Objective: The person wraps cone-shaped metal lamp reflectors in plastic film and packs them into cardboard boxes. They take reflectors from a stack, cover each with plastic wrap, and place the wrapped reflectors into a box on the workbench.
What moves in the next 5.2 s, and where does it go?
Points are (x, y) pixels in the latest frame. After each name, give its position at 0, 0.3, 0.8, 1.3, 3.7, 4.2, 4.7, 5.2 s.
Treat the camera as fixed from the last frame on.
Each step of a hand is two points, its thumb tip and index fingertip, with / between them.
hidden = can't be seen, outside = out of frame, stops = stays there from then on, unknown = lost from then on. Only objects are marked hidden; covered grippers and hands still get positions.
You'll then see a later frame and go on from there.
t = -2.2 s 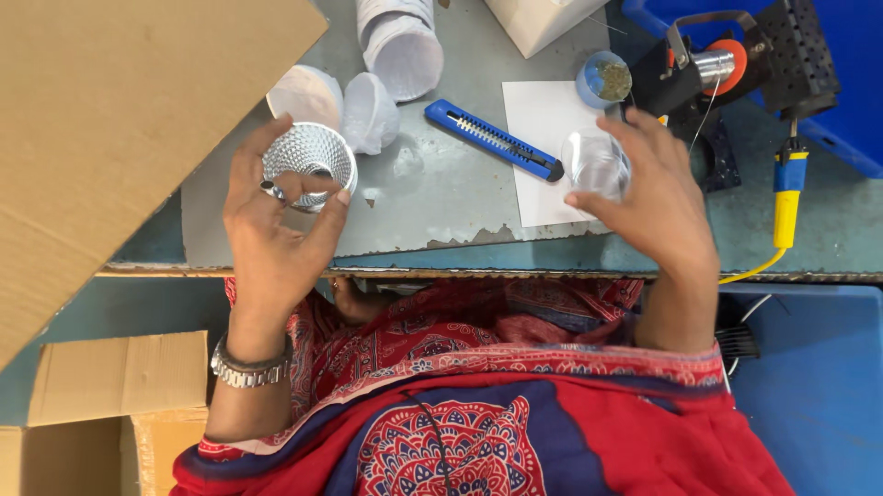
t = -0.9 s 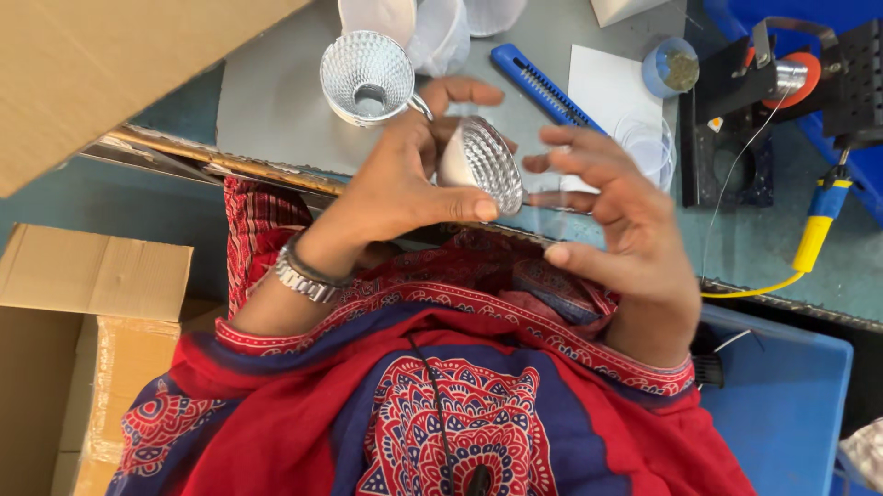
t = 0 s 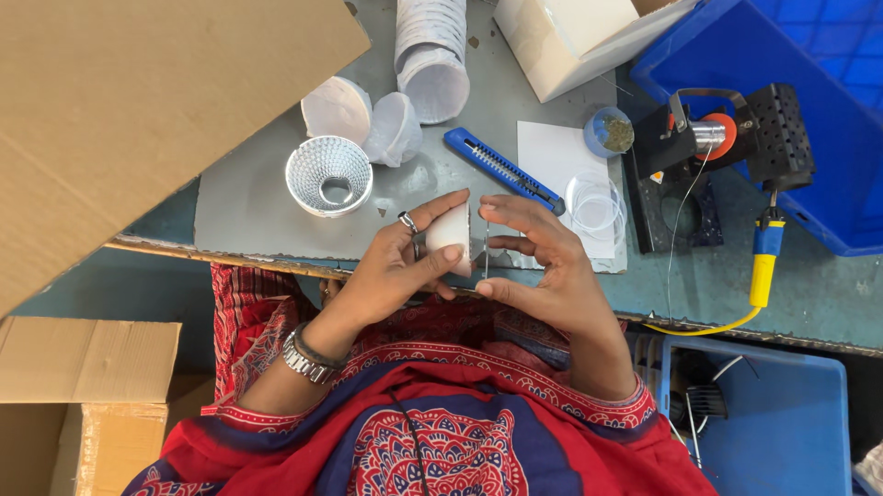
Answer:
faceted silver cone reflector: (330, 175) (330, 175) (330, 175) (330, 175) (330, 175) (326, 187) (327, 191) (450, 254)
clear round lens cover: (487, 248) (475, 248) (471, 250) (471, 236) hidden hidden hidden hidden
clear round lens cover: (595, 207) (595, 207) (595, 207) (595, 207) (595, 207) (585, 209) (590, 197) (500, 252)
left hand: (457, 253)/(462, 197) (459, 253)/(467, 201) (452, 251)/(462, 204) (460, 254)/(458, 196) (352, 215)/(328, 175) (343, 230)/(324, 224) (368, 246)/(321, 199) (452, 290)/(448, 211)
right hand: (482, 290)/(484, 214) (475, 293)/(474, 218) (467, 290)/(467, 220) (460, 279)/(462, 230) unknown

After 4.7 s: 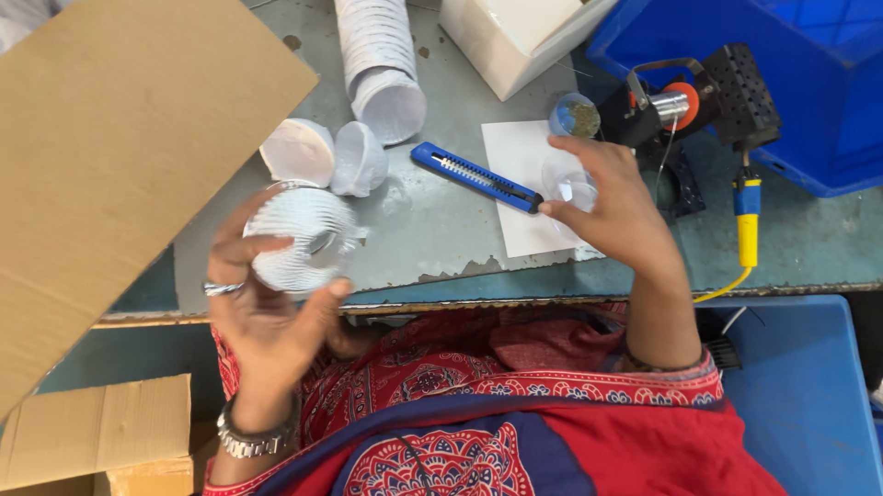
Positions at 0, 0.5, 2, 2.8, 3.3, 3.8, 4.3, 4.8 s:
faceted silver cone reflector: (301, 238) (439, 271) (443, 266) (454, 270) (446, 285) (450, 281) (457, 270) (462, 273)
clear round lens cover: (568, 186) (486, 261) (451, 264) (459, 281) (448, 294) (451, 288) (456, 284) (462, 283)
left hand: (354, 281)/(298, 244) (446, 306)/(429, 226) (454, 296)/(433, 238) (450, 295)/(439, 258) (450, 295)/(435, 267) (454, 295)/(434, 271) (453, 293)/(431, 246) (455, 294)/(444, 260)
right hand: (544, 216)/(551, 141) (489, 310)/(475, 245) (458, 304)/(435, 251) (478, 268)/(451, 249) (468, 278)/(442, 261) (474, 277)/(451, 254) (457, 296)/(461, 246) (471, 278)/(456, 250)

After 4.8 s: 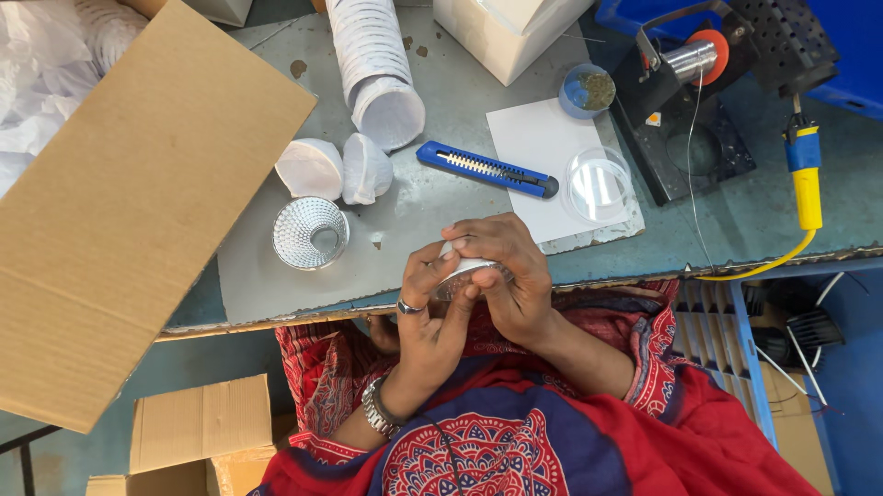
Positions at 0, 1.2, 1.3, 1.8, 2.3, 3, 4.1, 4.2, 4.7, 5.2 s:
faceted silver cone reflector: (312, 233) (312, 233) (312, 233) (302, 241) (311, 243) (422, 262) (431, 242) (424, 243) (424, 239) (444, 244)
clear round lens cover: (597, 185) (597, 185) (597, 185) (593, 187) (593, 189) (436, 257) (470, 228) (467, 220) (489, 201) (503, 213)
left hand: (471, 289)/(453, 257) (350, 258)/(328, 242) (348, 258)/(330, 250) (344, 261)/(315, 274) (352, 258)/(316, 255) (456, 286)/(408, 226) (447, 276)/(416, 196) (435, 259)/(414, 192) (453, 264)/(431, 182) (457, 261)/(453, 185)

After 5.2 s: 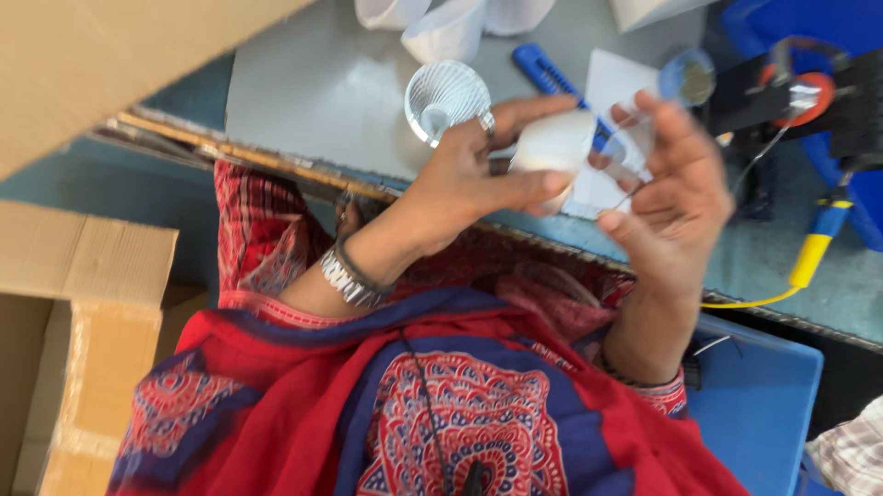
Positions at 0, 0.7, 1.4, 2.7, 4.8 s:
faceted silver cone reflector: (552, 158) (544, 184) (545, 183) (588, 166) hidden
clear round lens cover: (624, 154) (590, 183) (593, 182) (626, 169) hidden
left hand: (554, 182)/(566, 105) (540, 219)/(553, 141) (541, 218)/(554, 143) (561, 192)/(575, 135) (441, 162)/(430, 128)
right hand: (599, 216)/(658, 119) (552, 236)/(593, 135) (546, 239)/(592, 144) (603, 197)/(624, 127) outside

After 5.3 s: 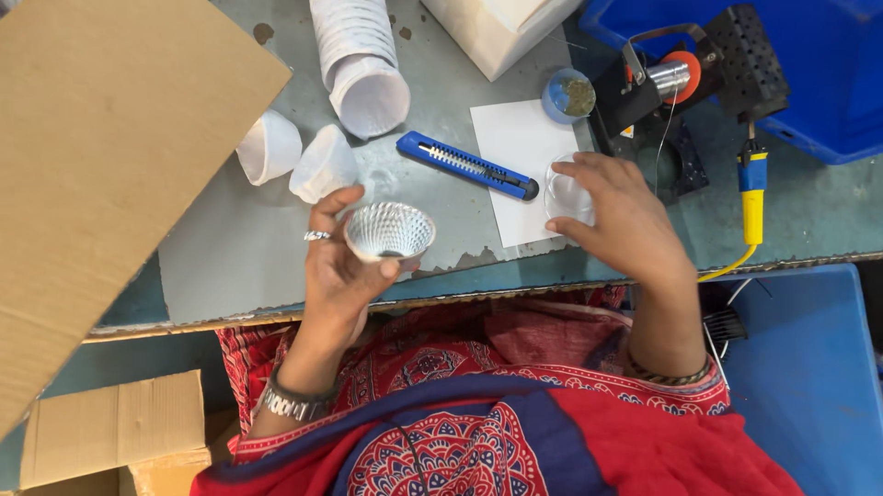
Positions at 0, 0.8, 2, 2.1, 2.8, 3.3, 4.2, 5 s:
faceted silver cone reflector: (389, 233) (430, 227) (430, 232) (431, 232) (447, 226) (435, 227) (429, 223) (448, 78)
clear round lens cover: (568, 196) (476, 221) (453, 229) (455, 229) (453, 225) (442, 236) (432, 235) (451, 93)
left hand: (397, 263)/(362, 197) (455, 269)/(436, 187) (447, 259)/(440, 192) (448, 259)/(441, 192) (450, 248)/(434, 184) (443, 249)/(425, 196) (441, 244)/(401, 199) (433, 243)/(393, 182)
right hand: (553, 226)/(557, 167) (480, 266)/(466, 195) (457, 270)/(447, 202) (457, 273)/(447, 202) (450, 264)/(433, 225) (457, 256)/(454, 192) (458, 225)/(437, 187) (458, 76)/(442, 43)

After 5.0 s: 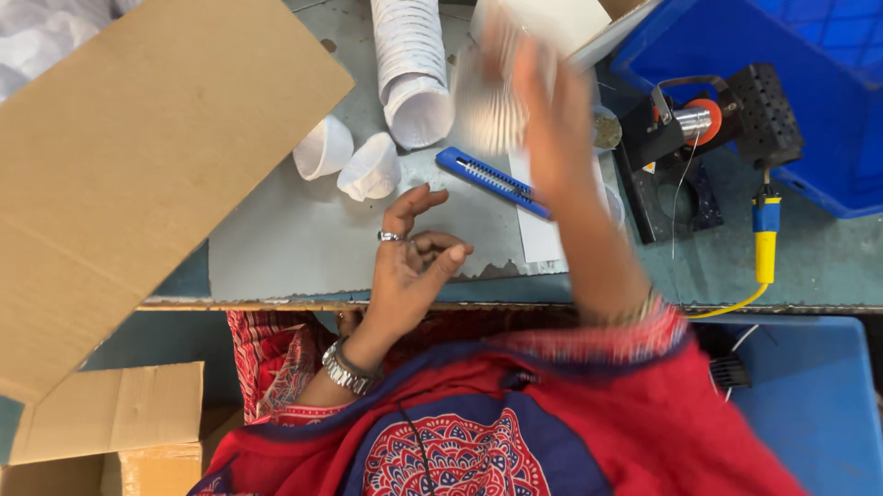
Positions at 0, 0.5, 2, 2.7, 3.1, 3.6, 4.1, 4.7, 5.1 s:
reflector wrapped in white film: (370, 167) (370, 167) (423, 180) (439, 210) (412, 210) (380, 202) (448, 226) (465, 237) (453, 230)
left hand: (459, 253)/(428, 193) (452, 250)/(439, 216) (417, 182)/(410, 150) (412, 203)/(419, 172) (366, 190)/(387, 215) (320, 187)/(361, 178) (449, 224)/(436, 178) (458, 240)/(430, 252) (446, 215)/(433, 180)

